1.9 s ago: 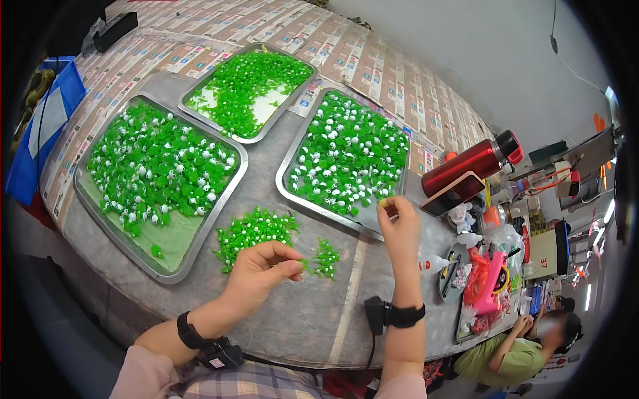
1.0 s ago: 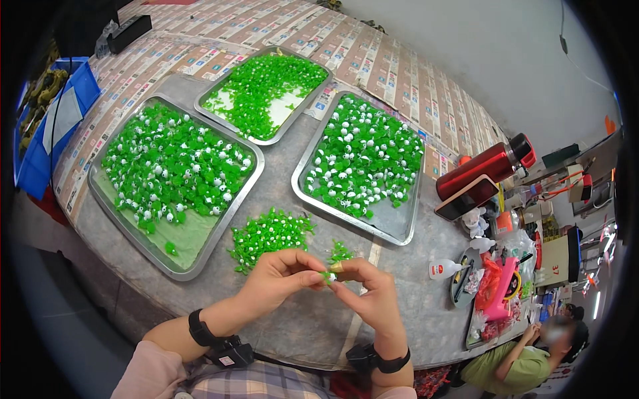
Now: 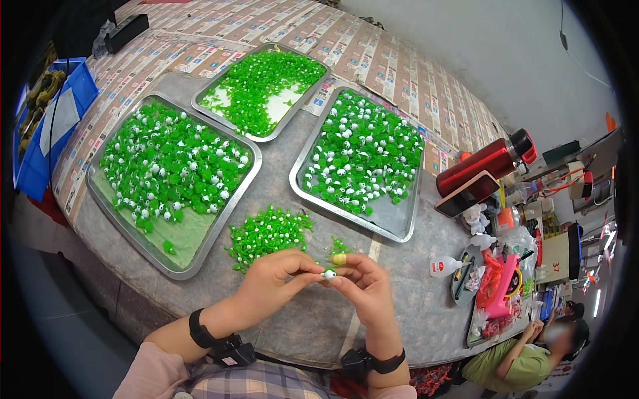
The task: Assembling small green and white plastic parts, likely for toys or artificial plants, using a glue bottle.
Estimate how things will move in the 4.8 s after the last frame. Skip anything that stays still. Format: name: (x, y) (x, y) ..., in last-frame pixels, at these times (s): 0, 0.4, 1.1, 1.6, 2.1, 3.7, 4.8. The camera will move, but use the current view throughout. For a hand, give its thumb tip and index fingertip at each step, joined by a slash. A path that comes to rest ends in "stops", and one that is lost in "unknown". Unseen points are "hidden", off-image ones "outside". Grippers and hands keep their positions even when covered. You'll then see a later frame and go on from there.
white glue bottle with red label: (443, 265) (443, 265) (443, 265) (443, 265) (443, 265) (399, 292) (447, 263)
small green plastic sprig: hidden hidden hidden (326, 264) (313, 268) (321, 270) (316, 265)
left hand: (317, 277)/(317, 271) (318, 283)/(317, 274) (286, 235)/(299, 236) (318, 264)/(330, 266) (305, 261)/(313, 259) (310, 267)/(314, 268) (307, 266)/(309, 257)
right hand: (335, 279)/(334, 262) (335, 282)/(329, 268) (347, 244)/(353, 236) (332, 264)/(342, 259) (473, 273)/(491, 271) (396, 305)/(409, 285) (452, 268)/(453, 256)

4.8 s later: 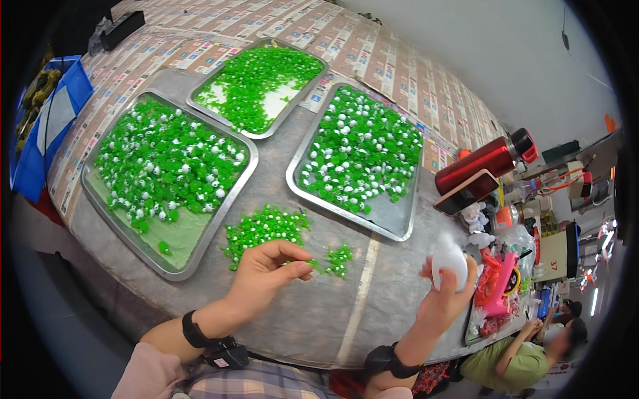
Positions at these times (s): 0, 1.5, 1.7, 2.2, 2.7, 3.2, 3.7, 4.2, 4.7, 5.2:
small green plastic sprig: (315, 265) (325, 271) (323, 270) (324, 270) (322, 278) (322, 278) (324, 281) (310, 264) hidden hidden
green and white plastic ball: hidden (334, 269) (331, 271) (333, 271) (329, 278) (328, 278) (330, 279) (317, 263) hidden hidden
left hand: (305, 266)/(308, 258) (313, 271)/(319, 266) (312, 269)/(318, 264) (313, 271)/(318, 264) (315, 279)/(316, 274) (314, 279)/(315, 276) (317, 284)/(314, 278) (293, 257)/(295, 251) (302, 254)/(313, 251) (312, 263)/(321, 263)
right hand: (453, 268)/(453, 256) (338, 276)/(339, 260) (333, 278)/(337, 261) (337, 276)/(341, 263) (334, 281)/(335, 263) (329, 285)/(330, 264) (333, 283)/(330, 269) (353, 263)/(349, 251) (346, 243)/(355, 242) (342, 243)/(349, 239)

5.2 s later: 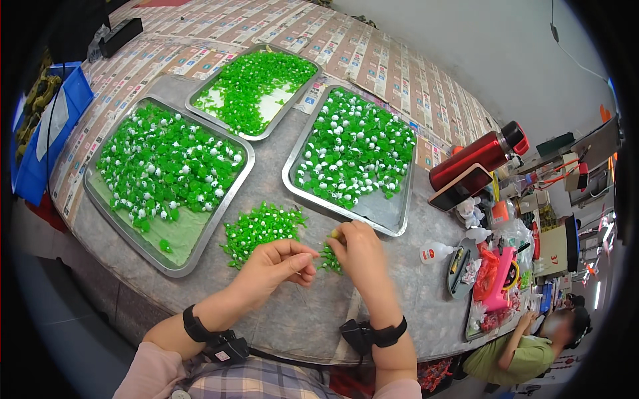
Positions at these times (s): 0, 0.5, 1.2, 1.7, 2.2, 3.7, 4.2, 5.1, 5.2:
white glue bottle with red label: (433, 252) (433, 252) (439, 252) (408, 284) (379, 287) (442, 245) (438, 250) (431, 258) (431, 258)
left hand: (305, 257)/(315, 257) (308, 263)/(325, 263) (310, 268)/(319, 261) (304, 265)/(308, 264) (305, 265)/(308, 263) (299, 259)/(303, 252) (298, 257)/(301, 252) (308, 265)/(310, 260) (309, 265)/(311, 260)
right hand: (336, 240)/(343, 235) (321, 270)/(329, 260) (431, 252)/(442, 244) (408, 306)/(426, 273) (372, 305)/(397, 280) (441, 250)/(448, 242) (409, 213)/(417, 205) (331, 272)/(335, 258) (333, 272)/(336, 257)

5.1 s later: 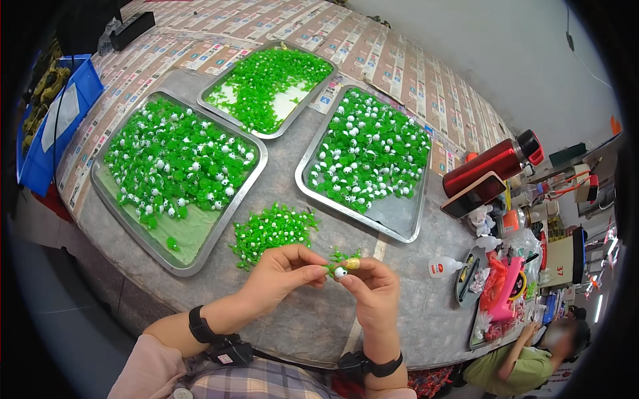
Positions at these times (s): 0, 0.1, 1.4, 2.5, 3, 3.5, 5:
white glue bottle with red label: (443, 267) (443, 267) (443, 267) (443, 267) (443, 267) (443, 267) (448, 280)
small green plastic sprig: (330, 269) (332, 270) (235, 193) hidden hidden hidden hidden
green and white plastic ball: (340, 271) (342, 272) (237, 186) hidden hidden hidden hidden
small green plastic sprig: hidden hidden hidden hidden (337, 275) (334, 276) (321, 268)
left hand: (321, 270)/(323, 265) (321, 270)/(323, 265) (239, 205)/(254, 193) (316, 257)/(324, 258) (329, 280)/(331, 265) (325, 276)/(324, 274) (313, 268)/(316, 265)
right hand: (344, 278)/(348, 263) (345, 277)/(350, 263) (379, 249)/(380, 242) (357, 248)/(361, 244) (346, 275)/(344, 264) (339, 282)/(339, 270) (452, 296)/(456, 268)

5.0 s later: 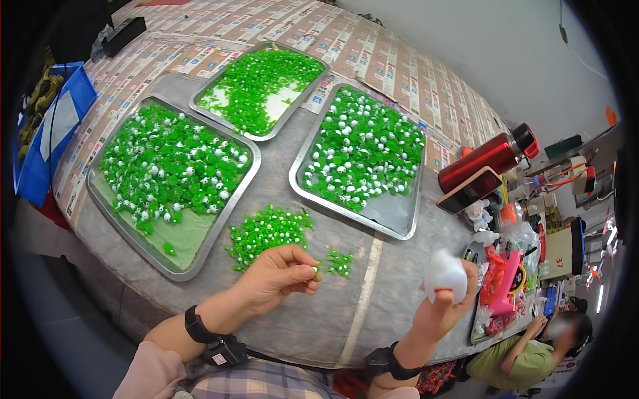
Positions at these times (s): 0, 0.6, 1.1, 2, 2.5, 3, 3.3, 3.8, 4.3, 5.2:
white glue bottle with red label: (444, 276) (394, 293) (399, 291) (395, 293) (443, 260) stops
small green plastic sprig: (316, 268) (318, 270) (318, 270) (320, 269) (320, 265) (317, 262) (320, 264) (324, 273) (326, 266) (325, 279)
green and white plastic ball: hidden hidden hidden hidden hidden hidden (374, 199) (335, 267) (339, 269) (331, 277)
left hand: (309, 269)/(312, 265) (312, 270)/(314, 267) (310, 269)/(314, 269) (309, 269)/(313, 262) (309, 264)/(315, 258) (310, 262)/(311, 257) (310, 266)/(316, 261) (315, 272)/(321, 267) (313, 266)/(319, 261) (320, 281)/(318, 275)
right hand: (449, 293)/(453, 264) (389, 316)/(408, 284) (399, 313)/(413, 284) (397, 312)/(410, 283) (440, 261)/(451, 249) (364, 192)/(372, 190) (370, 206)/(374, 197) (337, 277)/(338, 260) (341, 277)/(345, 263) (336, 279)/(331, 266)

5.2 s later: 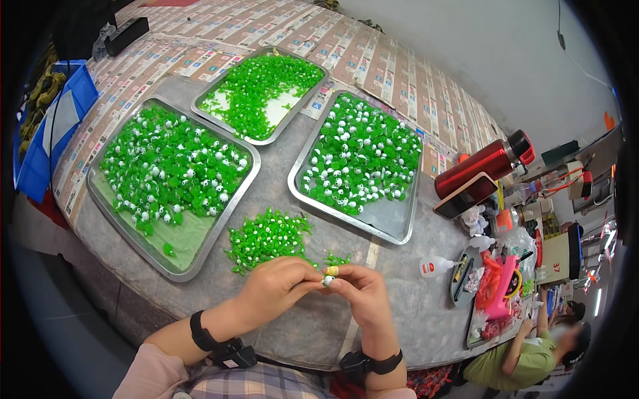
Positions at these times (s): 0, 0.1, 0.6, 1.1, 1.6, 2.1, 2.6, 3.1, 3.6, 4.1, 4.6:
white glue bottle with red label: (433, 266) (433, 266) (433, 266) (433, 266) (433, 266) (443, 270) (391, 297) (395, 296) (404, 299) (391, 294) (447, 269)
left hand: (317, 284)/(315, 278) (317, 284)/(315, 278) (235, 214)/(258, 207) (316, 275)/(322, 267) (313, 274)/(323, 267) (308, 272)/(315, 267) unknown
right hand: (333, 282)/(328, 270) (333, 281)/(327, 270) (361, 266)/(365, 260) (350, 286)/(356, 280) (457, 270)/(467, 269) (439, 283)/(442, 265) (383, 321)/(408, 290) (388, 315)/(407, 288) (399, 317)/(416, 289) (401, 312)/(411, 285) (440, 271)/(451, 260)

